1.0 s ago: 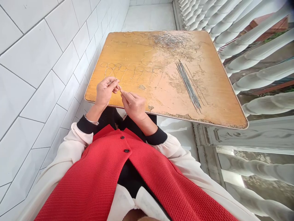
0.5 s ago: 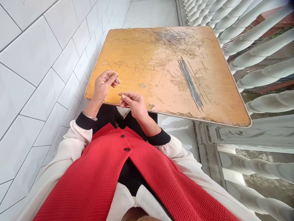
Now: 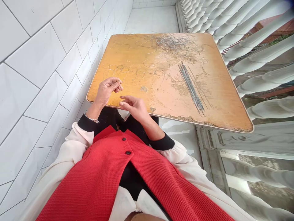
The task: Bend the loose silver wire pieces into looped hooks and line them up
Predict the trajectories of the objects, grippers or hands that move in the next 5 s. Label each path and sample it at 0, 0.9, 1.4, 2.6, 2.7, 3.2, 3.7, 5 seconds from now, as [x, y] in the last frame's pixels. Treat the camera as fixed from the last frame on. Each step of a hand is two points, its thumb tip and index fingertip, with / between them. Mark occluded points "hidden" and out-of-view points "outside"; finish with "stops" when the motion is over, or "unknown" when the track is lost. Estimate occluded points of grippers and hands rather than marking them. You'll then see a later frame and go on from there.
thin silver wire piece: [121, 90] [124, 94] [122, 95] [130, 95] [130, 95] [129, 91] [129, 90] [126, 94]
left hand: [123, 79]/[121, 85] [125, 81]/[122, 86] [123, 79]/[121, 85] [131, 89]/[128, 98] [132, 91]/[129, 98] [125, 97]/[131, 82] [127, 100]/[130, 81] [124, 86]/[121, 87]
right hand: [118, 102]/[118, 100] [121, 105]/[120, 105] [120, 106]/[118, 107] [127, 87]/[129, 91] [128, 87]/[129, 91] [127, 89]/[129, 94] [128, 89]/[128, 93] [125, 93]/[127, 95]

